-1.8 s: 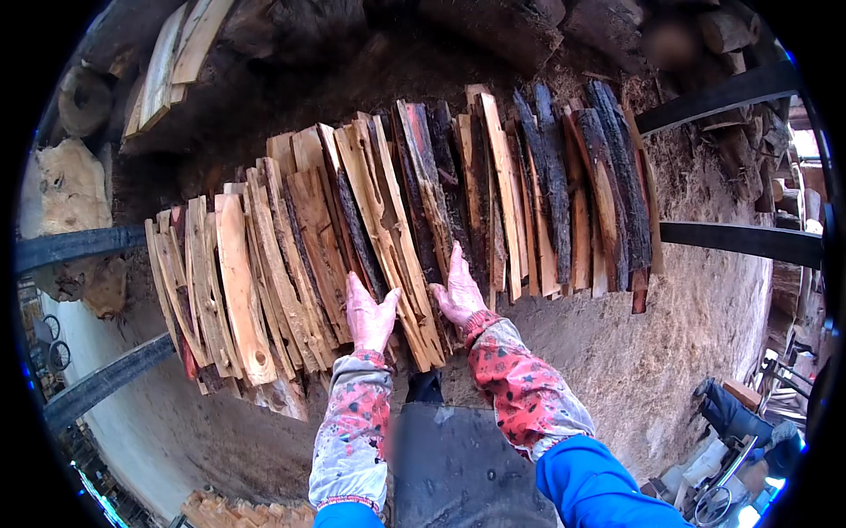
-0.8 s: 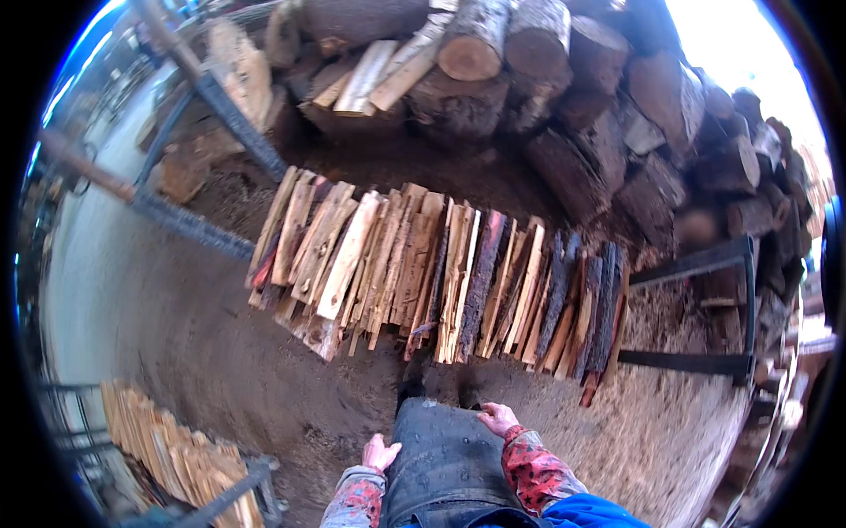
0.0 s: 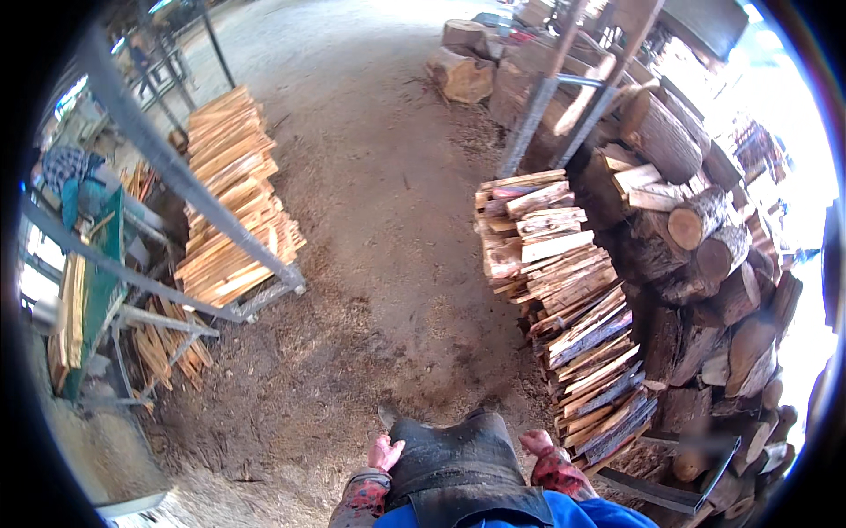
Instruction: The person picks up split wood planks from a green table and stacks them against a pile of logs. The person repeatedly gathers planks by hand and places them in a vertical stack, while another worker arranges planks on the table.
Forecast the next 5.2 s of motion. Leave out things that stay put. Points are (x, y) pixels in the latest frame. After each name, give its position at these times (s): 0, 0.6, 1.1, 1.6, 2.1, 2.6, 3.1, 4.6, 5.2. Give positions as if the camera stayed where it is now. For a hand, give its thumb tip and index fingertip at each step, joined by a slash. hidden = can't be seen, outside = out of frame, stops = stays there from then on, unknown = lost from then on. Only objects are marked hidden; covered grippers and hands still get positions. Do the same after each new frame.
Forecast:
curved bark-edged wood slab: hidden hidden hidden hidden hidden hidden (63, 312) (63, 311) (53, 370)
left hand: (402, 443)/(387, 440) (344, 453)/(346, 462) (343, 480)/(354, 483) (278, 499)/(288, 500) (231, 486)/(237, 488) (219, 481)/(224, 483) (169, 481)/(172, 483) (102, 433)/(106, 433) (58, 385)/(63, 373)
right hand: (518, 436)/(519, 436) (426, 371)/(430, 371) (323, 347)/(331, 342) (253, 382)/(259, 378) (190, 382)/(194, 376) (139, 397)/(141, 391) (95, 381)/(96, 376) (71, 325)/(75, 316) (64, 390)/(63, 377)

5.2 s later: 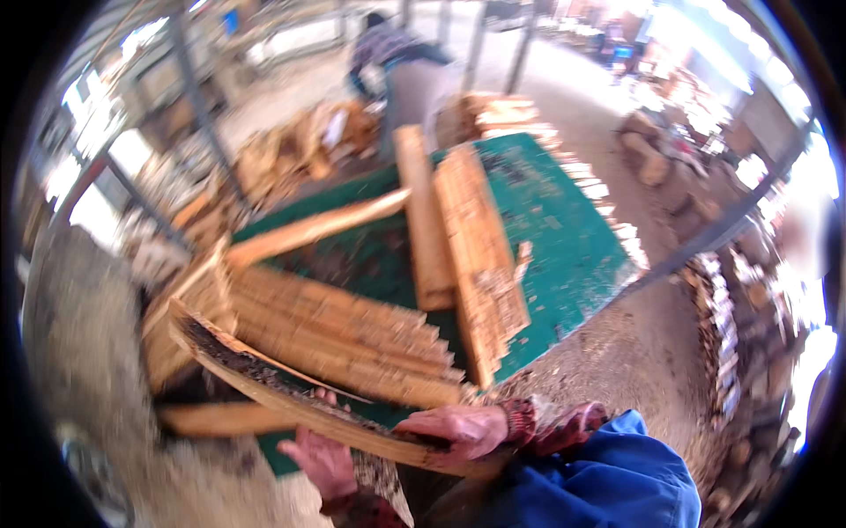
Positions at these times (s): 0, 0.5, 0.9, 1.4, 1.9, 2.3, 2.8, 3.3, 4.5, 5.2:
curved bark-edged wood slab: (311, 409) (345, 480) (319, 484) (315, 467) (301, 472) (294, 470) stops
smooth orange wood plank: (231, 420) (231, 420) (241, 424) (297, 451) (297, 460) (291, 459) (312, 458) (309, 458) (298, 454) (297, 465)
dark bark slab with orange end: hidden (195, 357) (195, 357) (195, 357) (195, 357) (195, 357) (195, 357) (195, 357) (276, 419) (315, 452)
left hand: (281, 443)/(308, 404) (323, 477)/(321, 465) (301, 476)/(302, 470) (285, 465)/(298, 457) (289, 456)/(292, 453) (290, 455)/(292, 450) (291, 457)/(293, 452) stops
right hand: (432, 460)/(397, 426) (376, 431)/(358, 413) (353, 421)/(324, 398) (420, 461)/(386, 438) (420, 483)/(391, 459) (399, 469)/(386, 444) (409, 432)/(407, 411) (413, 455)/(410, 438) (303, 420)/(307, 400) (380, 441)/(370, 418)

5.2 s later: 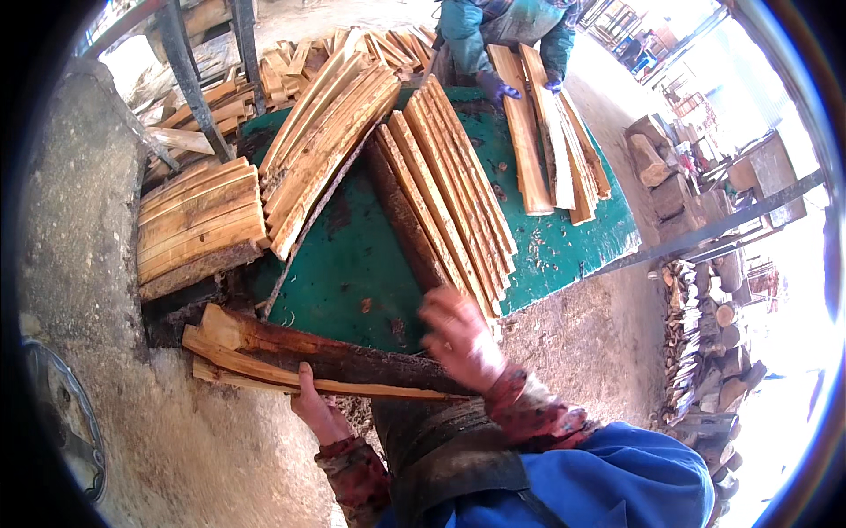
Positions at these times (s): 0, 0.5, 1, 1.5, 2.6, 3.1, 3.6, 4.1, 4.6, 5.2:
curved bark-edged wood slab: (311, 389) (310, 390) (313, 388) (311, 383) (315, 380) (310, 379) (310, 382) (323, 385) stops
dark bark slab with orange end: (344, 359) (350, 356) (345, 354) (338, 351) (325, 356) (328, 353) (334, 346) (318, 356) (309, 367) (297, 371)
long brown bark slab: (403, 224) (403, 224) (433, 252) (492, 285) (357, 245) (434, 217) (444, 186) (290, 312) (284, 335) (295, 334)
pale flat wood plank: hidden hidden hidden hidden (278, 286) (278, 286) (278, 286) (278, 286) (278, 286) (199, 328)
left hand: (304, 365)/(308, 367) (306, 365)/(303, 368) (305, 363)/(302, 365) (314, 360)/(296, 358) (320, 354)/(302, 358) (317, 356)/(305, 362) (316, 361)/(299, 360) (329, 360)/(326, 365) stops
right hand: (429, 345)/(427, 314) (502, 292)/(513, 260) (442, 295)/(454, 275) (530, 340)/(542, 329) (452, 302)/(455, 279) (451, 258)/(454, 241) (487, 251)/(497, 233) (410, 328)/(393, 298) (383, 332)/(360, 309) (332, 284)/(329, 263)

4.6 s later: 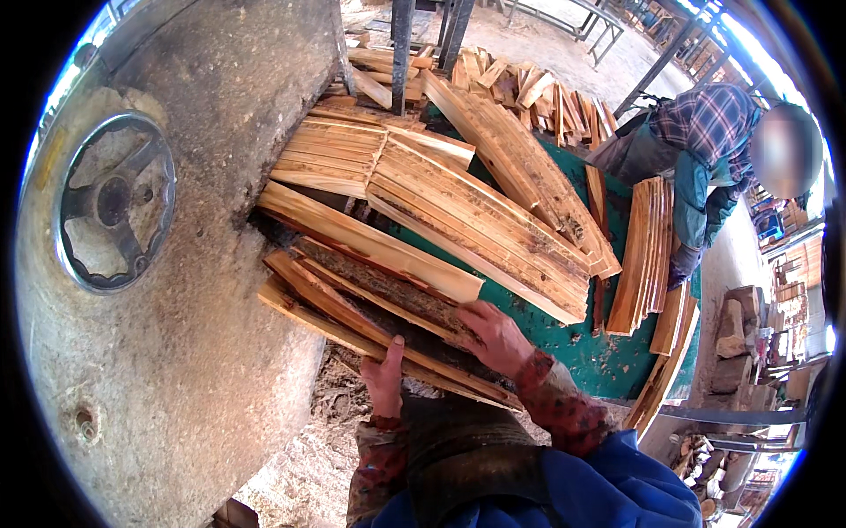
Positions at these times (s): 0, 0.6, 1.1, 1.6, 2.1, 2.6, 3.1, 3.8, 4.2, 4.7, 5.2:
curved bark-edged wood slab: (377, 354) (381, 353) (373, 352) (353, 353) (363, 363) (357, 356) (367, 355) (363, 357) (361, 361) (371, 363) (371, 359)
dark bark slab with orange end: (403, 330) (405, 324) (404, 326) (402, 329) (401, 331) (413, 339) (416, 342) (404, 344) (406, 347) (408, 338) hidden
long brown bark slab: (397, 293) (402, 297) (394, 291) (424, 310) (420, 310) (421, 311) (422, 312) (412, 312) (410, 318) (422, 309) (427, 301)
pale flat wood plank: (370, 244) (361, 237) (366, 316) (367, 338) (389, 351) (374, 346) (371, 344) (362, 347) (357, 346) (377, 347) hidden
bunch of thin pale planks: (665, 370) (665, 370) (665, 370) (665, 370) (665, 370) (665, 370) (669, 371) (674, 370) (683, 388) (645, 291) (410, 339)
left hand: (397, 338)/(392, 338) (401, 339)/(394, 339) (378, 349)/(385, 344) (381, 344)/(379, 342) (374, 339)/(374, 336) (366, 336)/(370, 332) (368, 338)/(372, 333) (359, 335)/(362, 332) (356, 337)/(357, 330) (370, 339)/(372, 341) (362, 360)/(377, 349)
right hand: (459, 343)/(453, 314) (441, 280)/(448, 262) (475, 370)/(472, 349) (450, 382)/(450, 364) (485, 377)/(492, 363) (536, 414)/(543, 404) (596, 409)/(627, 404) (622, 409)/(629, 403) (618, 430)/(615, 422) (587, 431)/(627, 389) (487, 406)/(490, 352)

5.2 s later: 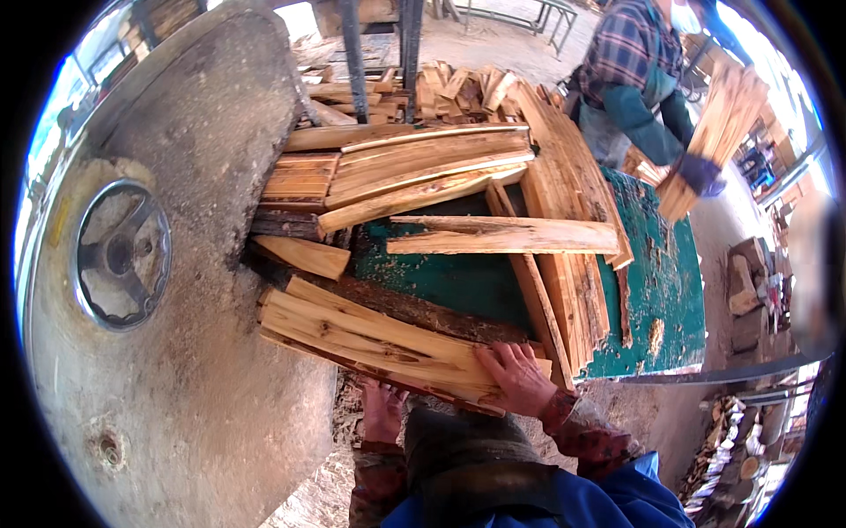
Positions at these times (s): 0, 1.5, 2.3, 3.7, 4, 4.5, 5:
long brown bark slab: (416, 312) (441, 327) (454, 328) (443, 323) (426, 315) hidden hidden
bunch of thin pale planks: (390, 343) (398, 344) (399, 344) (408, 351) (391, 347) (382, 345) (399, 353)
pale plank with forked split end: (502, 236) (518, 223) (556, 147) (705, 301) (405, 266) (401, 310) (420, 323)
left hand: (363, 375)/(378, 364) (371, 376)/(378, 370) (371, 371)/(381, 366) (367, 370)/(378, 368) (378, 369)/(384, 367) stops
right hand: (487, 401)/(479, 348) (517, 242)/(510, 208) (537, 109)/(539, 100) (688, 285)/(671, 284) (415, 230)/(434, 262) (449, 303)/(446, 286) (506, 312)/(514, 264)

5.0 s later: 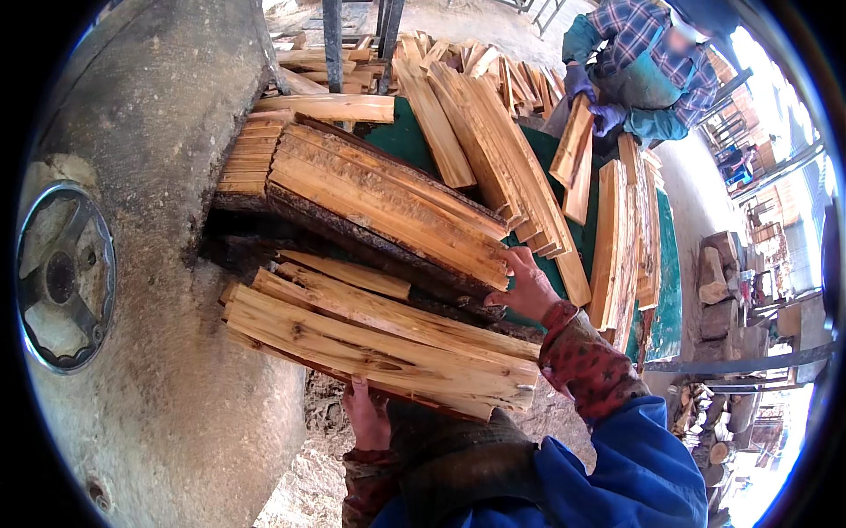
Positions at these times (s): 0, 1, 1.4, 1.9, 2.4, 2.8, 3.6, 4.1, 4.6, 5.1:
curved bark-edged wood slab: (354, 380) (350, 373) (352, 377) (347, 374) (341, 370) (340, 369) (343, 370) (338, 373) stops
bunch of thin pale planks: (377, 354) (376, 341) (375, 345) (374, 343) (365, 343) (365, 343) (358, 348) (366, 347) (364, 346) (367, 358)
pale plank with forked split end: (397, 317) (426, 314) (450, 324) (437, 325) (424, 300) (365, 273) (371, 307) (374, 317) (370, 324) (376, 330)
rough dark bark strip: (377, 248) (424, 243) (422, 249) (379, 265) (387, 299) (384, 300) (399, 271) (370, 249) (357, 252) (378, 271)
smooth tan wood plank: hidden hidden hidden hidden (269, 220) (269, 220) (267, 215) (359, 278) (381, 287) (384, 305)
left hand: (353, 376)/(359, 367) (351, 370)/(357, 361) (348, 370)/(356, 364) (348, 373)/(359, 363) (353, 369)/(361, 359) (353, 368)/(359, 360) (354, 371)/(361, 365) (346, 374)/(353, 367) (338, 383)/(345, 369) (335, 378)/(349, 352)
right hand: (488, 304)/(497, 253) (489, 301)/(492, 286) (519, 320)/(519, 302) (446, 316)/(448, 283) (483, 339)/(476, 320) (433, 306)/(429, 291) (333, 227)/(324, 198) (463, 329)/(457, 296) (413, 304)/(432, 277) (423, 329)/(430, 294)

